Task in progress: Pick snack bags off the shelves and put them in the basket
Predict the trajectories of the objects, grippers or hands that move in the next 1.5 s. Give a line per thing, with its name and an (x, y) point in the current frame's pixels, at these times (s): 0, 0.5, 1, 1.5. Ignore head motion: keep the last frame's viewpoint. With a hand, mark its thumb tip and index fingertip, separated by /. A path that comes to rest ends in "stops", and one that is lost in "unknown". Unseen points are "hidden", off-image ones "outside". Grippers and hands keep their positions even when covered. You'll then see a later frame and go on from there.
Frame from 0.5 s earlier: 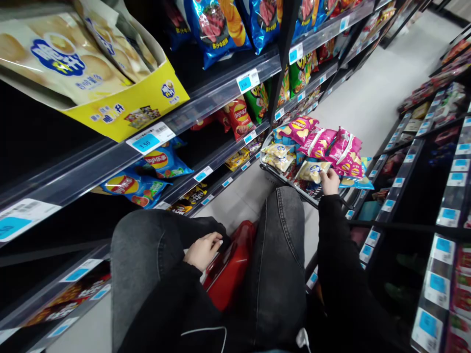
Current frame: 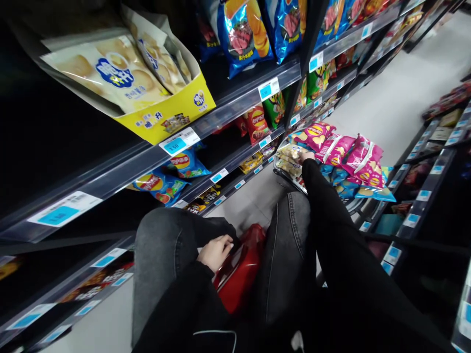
small cream snack bag: (310, 164) (290, 151) (285, 152) (285, 155)

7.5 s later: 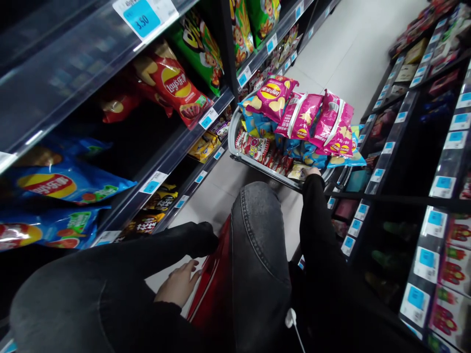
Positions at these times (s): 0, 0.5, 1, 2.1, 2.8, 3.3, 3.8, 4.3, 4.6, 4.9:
cream potato stick bag with blue logo: hidden hidden outside (181, 269) (174, 244) (180, 245) (179, 248) (178, 251) (180, 253) (183, 254)

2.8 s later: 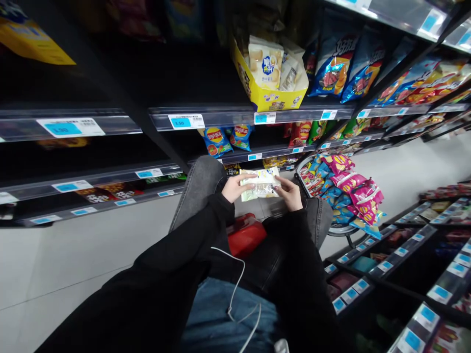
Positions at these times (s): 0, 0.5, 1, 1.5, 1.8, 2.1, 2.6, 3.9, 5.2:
cream potato stick bag with blue logo: (259, 183) (259, 187) (261, 187) (258, 188) (258, 189) (257, 191) (263, 187) (263, 183) (356, 210)
left hand: (257, 186)/(257, 179) (254, 184)/(256, 183) (257, 187)/(257, 182) (253, 181)/(250, 185) (254, 182)/(249, 186) (255, 184)/(247, 172) (256, 189)/(253, 185) (251, 178)/(249, 183) (255, 189)/(251, 189)
right hand: (274, 188)/(274, 178) (274, 186)/(273, 185) (276, 182)/(277, 188) (273, 182)/(276, 188) (271, 184)/(277, 190) (270, 184)/(280, 188) (280, 185)/(281, 179) (282, 187)/(281, 185) (362, 213)/(359, 214)

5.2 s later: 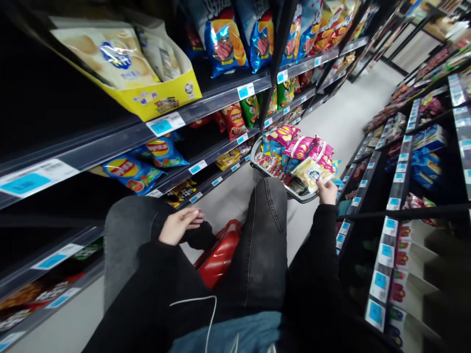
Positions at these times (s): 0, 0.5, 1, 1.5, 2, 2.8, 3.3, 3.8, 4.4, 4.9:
cream potato stick bag with blue logo: (109, 57) (109, 57) (109, 57) (103, 62) (143, 79) (199, 205) (201, 203) (198, 205) (202, 204) (203, 199)
left hand: (198, 211)/(200, 210) (211, 213)/(211, 213) (210, 221)/(214, 220) (208, 228)/(212, 226) (200, 215)/(207, 208) (187, 217)/(183, 194) (183, 209)/(186, 202) (181, 210)/(185, 205) (182, 212)/(188, 204) (178, 213)/(187, 207)

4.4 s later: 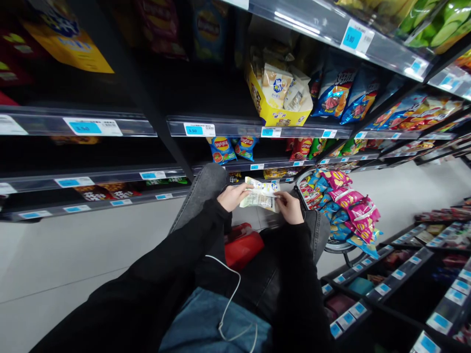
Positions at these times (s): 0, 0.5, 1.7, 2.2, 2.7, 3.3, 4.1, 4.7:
left hand: (249, 192)/(253, 188) (249, 191)/(253, 190) (260, 197)/(261, 182) (258, 198)/(260, 182) (256, 191)/(257, 190) (254, 192)/(252, 193) (254, 192)/(255, 191) (251, 195)/(257, 188)
right hand: (277, 198)/(274, 195) (283, 193)/(279, 193) (286, 188)/(285, 196) (282, 189)/(281, 196) (276, 193)/(278, 198) (275, 194)/(280, 199) (275, 196)/(271, 197) (283, 189)/(269, 190)

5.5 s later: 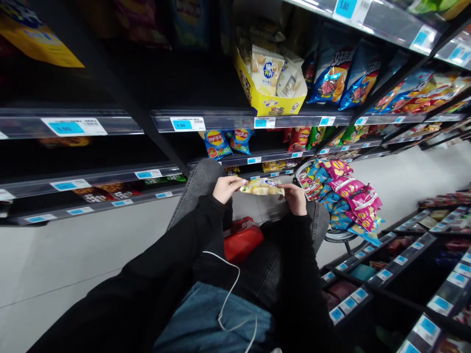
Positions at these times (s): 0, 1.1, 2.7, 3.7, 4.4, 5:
cream potato stick bag with blue logo: (266, 71) (266, 71) (266, 71) hidden (257, 178) (255, 180)
left hand: (248, 182)/(247, 184) (250, 187)/(246, 191) (251, 205)/(250, 206) (248, 183)/(249, 170) (244, 183)/(243, 162) (245, 182)/(246, 170)
right hand: (287, 186)/(278, 188) (277, 184)/(278, 191) (329, 179)/(329, 184) unknown

